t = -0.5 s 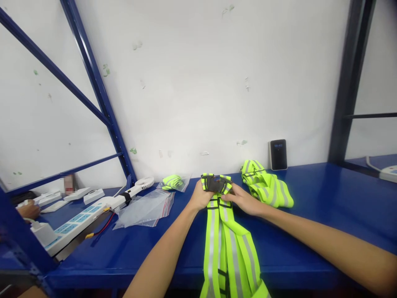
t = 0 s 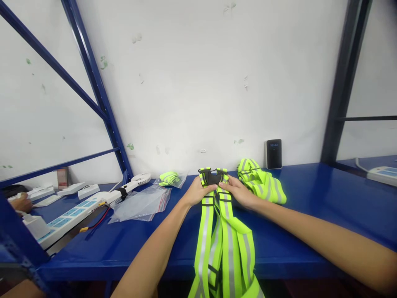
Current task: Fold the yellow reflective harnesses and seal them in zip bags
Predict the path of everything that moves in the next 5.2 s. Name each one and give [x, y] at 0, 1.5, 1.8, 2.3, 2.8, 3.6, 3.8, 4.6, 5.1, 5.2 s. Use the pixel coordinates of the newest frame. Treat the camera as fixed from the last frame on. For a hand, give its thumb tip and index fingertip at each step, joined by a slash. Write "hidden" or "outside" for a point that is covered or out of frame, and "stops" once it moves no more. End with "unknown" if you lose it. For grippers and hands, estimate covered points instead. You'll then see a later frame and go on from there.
yellow reflective harness: [222, 232] [222, 231] [223, 228] [221, 218] [220, 223] [215, 225] [221, 223] [217, 222] [213, 207] [209, 202]
left hand: [219, 187]/[220, 179] [204, 170]/[211, 176] [206, 171]/[208, 169] [213, 180]/[210, 171] [215, 179]/[211, 171] [203, 176]/[205, 172] [211, 176]/[205, 167] [215, 183]/[207, 176] [203, 168]/[192, 165] [199, 167]/[189, 164]
right hand: [219, 184]/[213, 176] [219, 182]/[215, 176] [228, 176]/[215, 171] [220, 178]/[217, 168] [221, 179]/[222, 168] [220, 178]/[218, 171] [220, 183]/[220, 166] [219, 188]/[215, 173] [221, 185]/[219, 183] [224, 186]/[220, 185]

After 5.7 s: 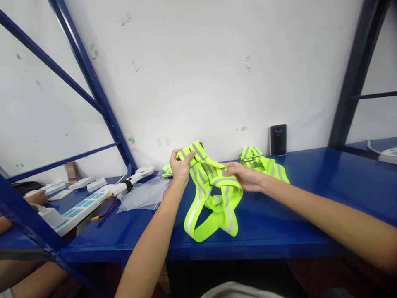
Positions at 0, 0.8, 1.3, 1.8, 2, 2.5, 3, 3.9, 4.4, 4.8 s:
yellow reflective harness: [210, 185] [202, 181] [197, 181] [201, 179] [196, 185] [204, 175] [195, 183] [214, 191] [217, 190] [214, 187]
left hand: [194, 153]/[185, 151] [183, 151]/[174, 152] [180, 152]/[171, 155] [179, 154]/[170, 157] [179, 155]/[170, 158] [178, 153]/[169, 157] [189, 155]/[180, 153] [214, 166]/[201, 146] [212, 164]/[209, 157] [211, 164]/[206, 158]
right hand: [223, 177]/[211, 170] [219, 175]/[225, 180] [215, 183]/[210, 161] [220, 162]/[223, 174] [219, 194]/[218, 183] [232, 172]/[223, 171] [215, 223]/[211, 225] [220, 170]/[217, 160] [222, 165]/[219, 155] [226, 158]/[218, 157]

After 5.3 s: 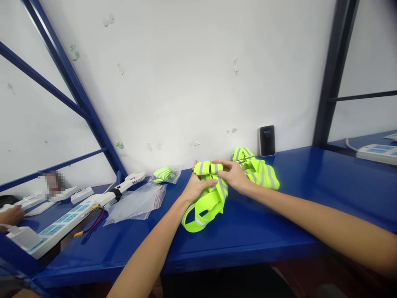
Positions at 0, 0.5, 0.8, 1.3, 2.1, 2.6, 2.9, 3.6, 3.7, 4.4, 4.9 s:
yellow reflective harness: [208, 192] [209, 192] [210, 191] [205, 187] [205, 185] [205, 184] [206, 170] [210, 174] stops
left hand: [216, 179]/[200, 160] [221, 181]/[217, 164] [222, 183]/[218, 170] [214, 181]/[212, 172] [202, 170]/[209, 166] [207, 188]/[205, 161] [205, 174]/[200, 160] [205, 172]/[209, 174] [205, 171]/[205, 170] [211, 182]/[211, 177] [211, 186]/[211, 179]
right hand: [218, 173]/[211, 164] [220, 173]/[213, 161] [221, 174]/[213, 161] [215, 173]/[211, 160] [219, 176]/[213, 169] [213, 176]/[206, 173] [213, 171]/[214, 159] stops

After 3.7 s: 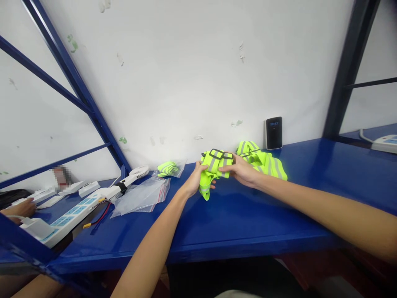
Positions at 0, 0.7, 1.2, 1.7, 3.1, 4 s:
yellow reflective harness: [215, 166] [217, 163] [217, 165] [214, 172] [219, 178] [212, 183]
left hand: [210, 164]/[210, 164] [216, 175]/[216, 171] [216, 179]/[216, 172] [218, 174]/[219, 167] [212, 174]/[205, 180] [165, 177]/[162, 169]
right hand: [219, 169]/[217, 153] [221, 164]/[220, 155] [221, 166]/[219, 154] [229, 174]/[213, 163] [217, 175]/[217, 168] [210, 181]/[210, 178]

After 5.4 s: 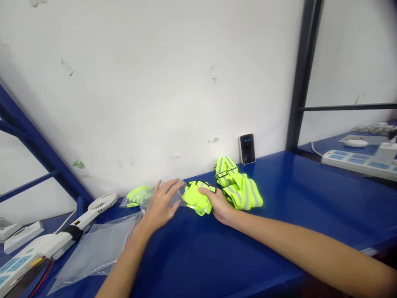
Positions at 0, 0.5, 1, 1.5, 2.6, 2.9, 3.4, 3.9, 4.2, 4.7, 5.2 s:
yellow reflective harness: [198, 197] [198, 201] [199, 206] [198, 208] [198, 213] [198, 212] [198, 212] [194, 209] [198, 206] [200, 211] [198, 208]
clear zip bag: [163, 201] [161, 218] [162, 219] [168, 218] [168, 219] [169, 215] [167, 216] [167, 214] [170, 215] [169, 223] [164, 214]
left hand: [175, 200]/[182, 183] [194, 221]/[187, 187] [191, 226]/[185, 191] [200, 227]/[187, 189] [200, 225]/[192, 192] [201, 226]/[194, 192] [199, 227]/[195, 192] [197, 223]/[192, 191] [199, 224]/[198, 191] [207, 228]/[200, 196] [200, 220]/[197, 195]
right hand: [198, 188]/[196, 186] [196, 194]/[195, 190] [196, 202]/[197, 190] [193, 204]/[193, 196] [194, 204]/[192, 197] [193, 202]/[194, 193] [196, 198]/[197, 192] [194, 207]/[198, 191] [197, 202]/[201, 188] [198, 204]/[199, 196] [199, 198]/[197, 198]

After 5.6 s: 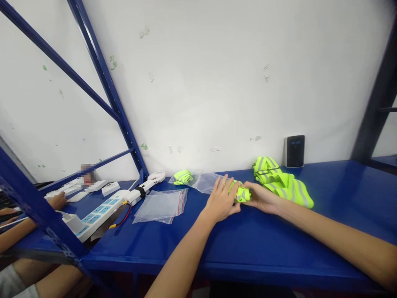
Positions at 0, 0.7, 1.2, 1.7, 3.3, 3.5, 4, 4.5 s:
yellow reflective harness: [239, 193] [238, 191] [233, 194] [232, 191] [212, 200] [218, 204] [222, 214] [229, 224]
clear zip bag: [214, 185] [222, 186] [215, 191] [216, 190] [218, 198] [224, 202] [225, 211] [229, 222]
left hand: [239, 203]/[240, 183] [234, 206]/[236, 180] [242, 214]/[233, 180] [244, 206]/[233, 177] [257, 205]/[258, 182] [223, 182]/[214, 185] [228, 196]/[220, 198] [227, 199]/[223, 204]
right hand: [241, 187]/[239, 185] [241, 186]/[245, 180] [235, 190]/[237, 181] [233, 189]/[232, 173] [235, 200]/[228, 180] [231, 197]/[228, 183] [246, 175]/[236, 176] [235, 202]/[236, 200]

